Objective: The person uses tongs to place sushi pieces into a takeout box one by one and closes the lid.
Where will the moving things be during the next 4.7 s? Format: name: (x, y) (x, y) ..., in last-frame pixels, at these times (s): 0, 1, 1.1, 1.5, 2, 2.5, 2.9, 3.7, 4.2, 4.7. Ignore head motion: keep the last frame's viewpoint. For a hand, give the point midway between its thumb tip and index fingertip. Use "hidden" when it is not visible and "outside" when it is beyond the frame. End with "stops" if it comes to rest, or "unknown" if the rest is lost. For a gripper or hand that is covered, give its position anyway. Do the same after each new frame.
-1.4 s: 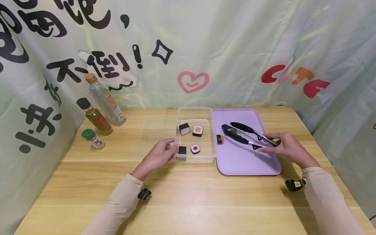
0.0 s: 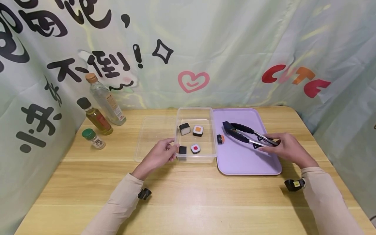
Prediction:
black-tipped metal tongs: (251, 137) (254, 129) (254, 128) (246, 126) (233, 126) (221, 129) (218, 129) (227, 132) (242, 135) (249, 138)
cone sushi roll with red and green filling: (228, 127) (227, 117) (227, 116) (218, 115) (203, 116) (192, 120) (190, 122) (191, 140) stops
right hand: (266, 144) (268, 136) (267, 136) (261, 133) (247, 132) (235, 134) (232, 135) (241, 137) (256, 141) (263, 146)

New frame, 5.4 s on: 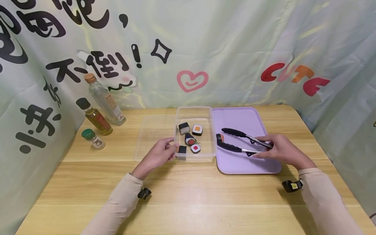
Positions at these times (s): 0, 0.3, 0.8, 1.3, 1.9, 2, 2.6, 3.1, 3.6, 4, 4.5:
black-tipped metal tongs: (244, 144) (243, 144) (242, 144) (244, 142) (247, 136) (247, 134) (243, 125) (230, 120) (229, 119) (233, 119) (245, 122)
sushi piece with orange topping: (220, 138) (220, 138) (220, 137) (222, 134) (224, 126) (225, 124) (219, 115) (207, 112) (207, 129) stops
right hand: (259, 149) (257, 149) (256, 149) (258, 147) (260, 142) (261, 141) (256, 131) (243, 126) (243, 125) (247, 125) (258, 129)

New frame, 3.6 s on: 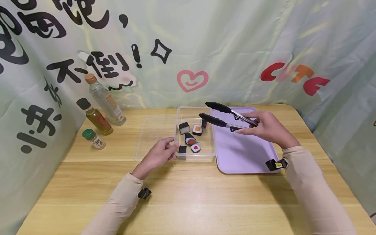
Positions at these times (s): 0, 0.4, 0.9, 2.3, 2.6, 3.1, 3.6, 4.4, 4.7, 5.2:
black-tipped metal tongs: (229, 119) (233, 118) (245, 122) (283, 128) (286, 129) (287, 132) (288, 133) (288, 136) stops
left hand: (181, 142) (181, 142) (181, 143) (181, 143) (181, 143) (181, 143) (182, 143) (180, 141) (178, 141) (159, 146)
right hand: (243, 124) (246, 124) (258, 128) (292, 134) (290, 139) (289, 142) (289, 143) (293, 142) (297, 140) (303, 136)

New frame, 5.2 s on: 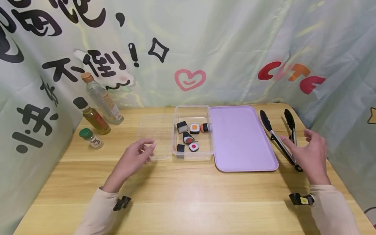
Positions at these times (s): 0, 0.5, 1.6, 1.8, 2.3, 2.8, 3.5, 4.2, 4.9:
clear plastic box lid: (154, 136) (154, 136) (154, 136) (154, 136) (154, 136) (152, 138) (143, 139) (154, 128) (187, 107)
left hand: (157, 145) (141, 146) (135, 146) (136, 147) (136, 151) (131, 155) (119, 157) (133, 141) (166, 122)
right hand: (299, 134) (262, 139) (169, 174) (166, 171) (163, 166) (161, 166) (157, 166) (181, 138) (211, 119)

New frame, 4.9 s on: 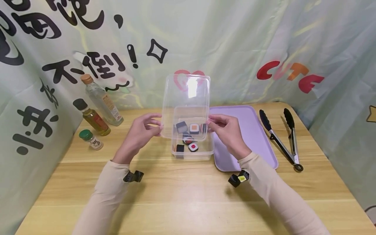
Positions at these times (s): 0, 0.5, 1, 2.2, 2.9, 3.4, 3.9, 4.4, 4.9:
clear plastic box lid: (186, 107) (192, 97) (193, 91) (191, 116) (193, 125) (193, 128) stops
left hand: (165, 123) (172, 113) (169, 104) (169, 111) (172, 121) (173, 124) (174, 125) (175, 122) (191, 134)
right hand: (210, 119) (216, 112) (219, 107) (219, 111) (218, 119) (217, 123) (216, 126) (213, 122) (195, 134)

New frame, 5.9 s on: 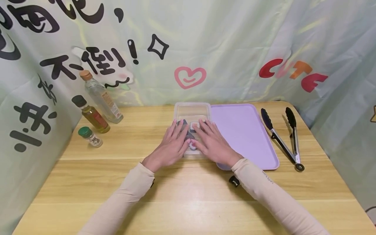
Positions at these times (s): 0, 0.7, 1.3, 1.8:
left hand: (192, 133) (190, 112) (191, 112) (187, 110)
right hand: (196, 134) (200, 114) unknown

